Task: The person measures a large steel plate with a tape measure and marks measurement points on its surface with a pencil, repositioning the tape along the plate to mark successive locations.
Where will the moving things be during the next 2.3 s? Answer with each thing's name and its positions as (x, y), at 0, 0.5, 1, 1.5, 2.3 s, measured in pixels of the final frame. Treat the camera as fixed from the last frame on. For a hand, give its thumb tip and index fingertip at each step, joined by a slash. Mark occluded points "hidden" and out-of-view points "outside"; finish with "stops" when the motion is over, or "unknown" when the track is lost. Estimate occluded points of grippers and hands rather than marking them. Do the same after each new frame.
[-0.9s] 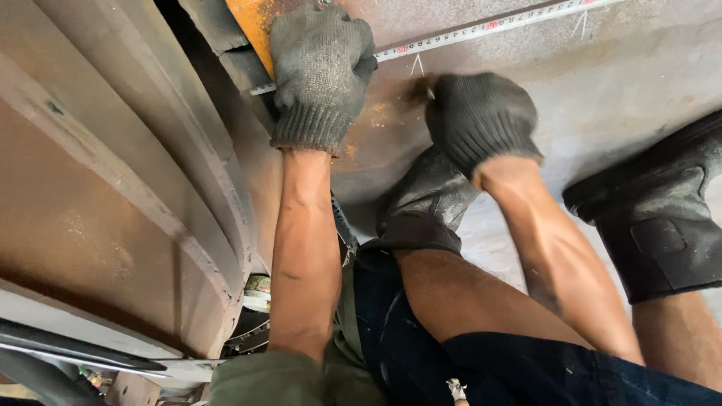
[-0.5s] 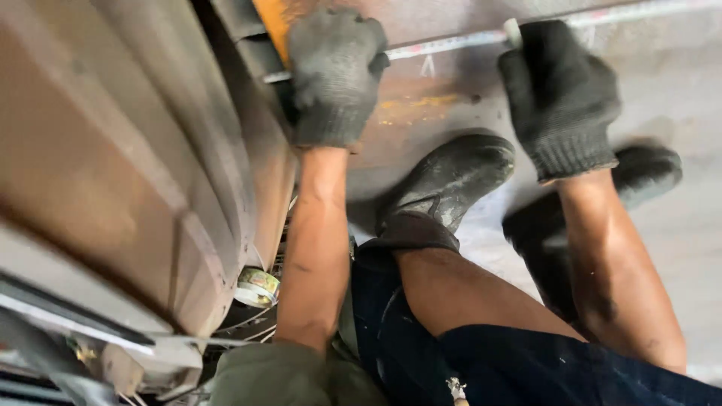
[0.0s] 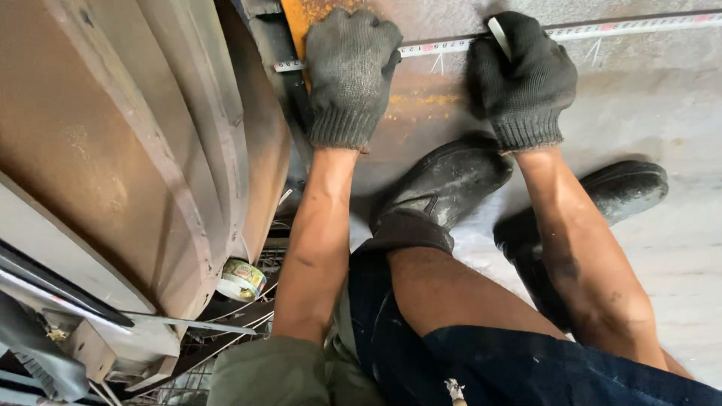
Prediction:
white marking pencil: (500, 37) (511, 35) (514, 33) (516, 38) (509, 34)
right hand: (484, 52)/(495, 27) (496, 44)/(507, 29) (493, 36)/(512, 13) (495, 40)/(519, 11) (496, 41)/(508, 25)

